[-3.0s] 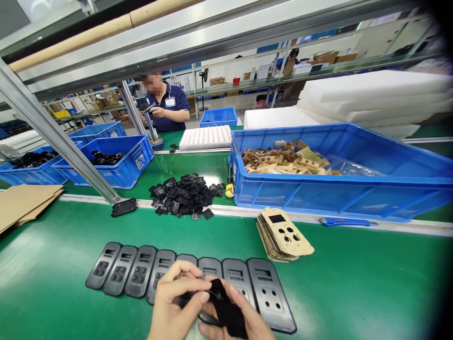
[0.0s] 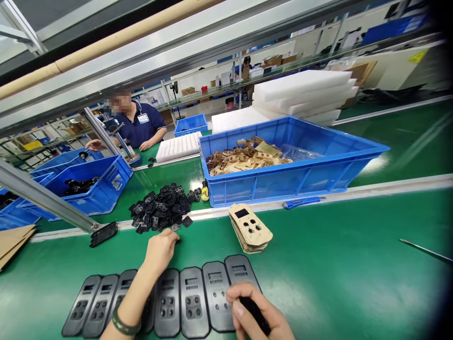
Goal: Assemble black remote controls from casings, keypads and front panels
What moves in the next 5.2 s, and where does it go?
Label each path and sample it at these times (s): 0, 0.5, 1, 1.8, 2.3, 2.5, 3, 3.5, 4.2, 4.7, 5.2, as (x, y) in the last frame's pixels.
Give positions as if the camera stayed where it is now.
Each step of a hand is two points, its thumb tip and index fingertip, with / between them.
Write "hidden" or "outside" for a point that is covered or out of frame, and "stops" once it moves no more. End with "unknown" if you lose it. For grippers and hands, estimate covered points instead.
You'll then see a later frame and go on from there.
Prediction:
bunch of black keypads: hidden (253, 315) (273, 331) (321, 317) (252, 285) (199, 249) (177, 234) stops
black four-button keypad: (175, 230) (217, 298) (230, 325) (224, 307) (224, 296) (224, 297) (222, 300) stops
black four-button keypad: hidden hidden hidden hidden (186, 224) (186, 224) (186, 227) (242, 277) (248, 296) (246, 292) (246, 292)
left hand: (175, 235)/(179, 236) (214, 301)/(208, 278) (231, 334)/(216, 307) (226, 315)/(230, 303) (222, 320)/(230, 306) (221, 315)/(231, 306) (219, 317)/(226, 300) (229, 330)/(217, 280) (218, 311)/(219, 283) (216, 309)/(217, 287) (218, 308)/(217, 291)

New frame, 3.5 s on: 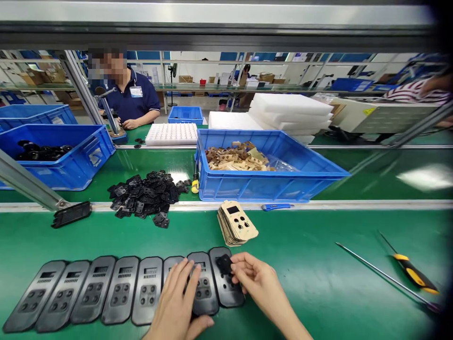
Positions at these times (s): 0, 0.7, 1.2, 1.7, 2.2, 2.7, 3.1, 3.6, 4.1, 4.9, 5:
black remote casing: (226, 279) (226, 279) (226, 279) (226, 279) (226, 279) (226, 279) (226, 279) (226, 279) (226, 279) (226, 279) (189, 279)
black printed front panel: (239, 221) (239, 221) (239, 221) (239, 221) (239, 221) (239, 221) (233, 218) (209, 279) (203, 305) (255, 261) (240, 267)
black four-button keypad: (224, 264) (226, 280) (224, 277) (224, 277) (224, 277) (224, 277) (224, 277) (224, 277) (224, 277) (224, 277) (187, 276)
left hand: (206, 310)/(201, 267) (199, 294)/(202, 269) (196, 292)/(199, 273) (197, 291)/(199, 276) (201, 296)/(200, 277) (214, 325)/(211, 287) (193, 297)/(195, 270) (185, 288)/(188, 272) (197, 300)/(191, 305) (195, 318)/(191, 240) (190, 330)/(188, 245)
right hand: (228, 265)/(229, 263) (237, 288)/(220, 277) (234, 283)/(223, 272) (230, 285)/(218, 277) (229, 289)/(223, 263) unknown

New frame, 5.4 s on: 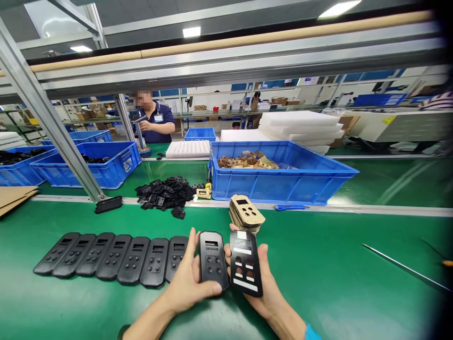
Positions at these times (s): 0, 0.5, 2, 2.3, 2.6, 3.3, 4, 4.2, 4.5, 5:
black remote casing: (213, 260) (208, 267) (218, 273) (218, 276) (218, 271) (288, 264) stops
black printed front panel: (245, 263) (223, 268) (220, 273) (220, 276) (219, 271) (288, 264) stops
black printed front panel: (247, 210) (247, 210) (247, 210) (247, 210) (247, 210) (247, 210) (217, 244) (216, 251) (215, 266) (215, 268)
left hand: (217, 279)/(197, 226) (209, 256)/(213, 244) (216, 267)/(216, 246) (221, 272)/(220, 251) (228, 279)/(220, 252) (220, 285)/(209, 243) (203, 250)/(200, 243) (206, 254)/(198, 254) (213, 262)/(204, 263) (212, 260)/(207, 267)
right hand: (261, 241)/(233, 227) (229, 248)/(225, 235) (222, 257)/(221, 239) (223, 257)/(220, 246) (224, 256)/(223, 247) (286, 242)/(282, 240) (244, 236)/(231, 227) (217, 263)/(216, 233) (215, 284)/(208, 247) (208, 289)/(206, 249)

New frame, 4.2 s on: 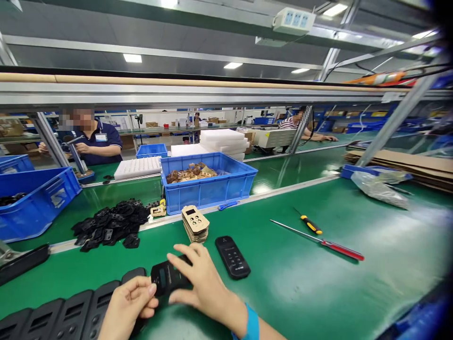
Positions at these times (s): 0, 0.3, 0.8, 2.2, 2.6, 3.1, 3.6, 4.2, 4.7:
black remote casing: (134, 277) (134, 277) (134, 277) (162, 281) (161, 292) (163, 291) (164, 292) (167, 296) (172, 290)
black printed front panel: (170, 275) (170, 292) (167, 295) (191, 272) (192, 273) (170, 293) (169, 294) (170, 297) (173, 290)
black four-button keypad: hidden hidden hidden (162, 289) (167, 301) hidden hidden hidden hidden
tan backing paper: hidden hidden (161, 293) (161, 228) stops
left hand: (159, 284)/(154, 286) (166, 289)/(160, 295) (164, 287)/(161, 298) (171, 293)/(160, 260) (163, 288)/(166, 272) (162, 286)/(168, 271) (167, 289)/(169, 270) (173, 296)/(170, 270) (187, 319)/(165, 268)
right hand: (171, 288)/(168, 255) (173, 314)/(161, 275) (163, 325)/(158, 277) (201, 249)/(185, 242) (197, 250)/(182, 248) (175, 272)/(173, 261) (175, 279)/(173, 262) (175, 279)/(174, 269) (172, 284)/(176, 258)

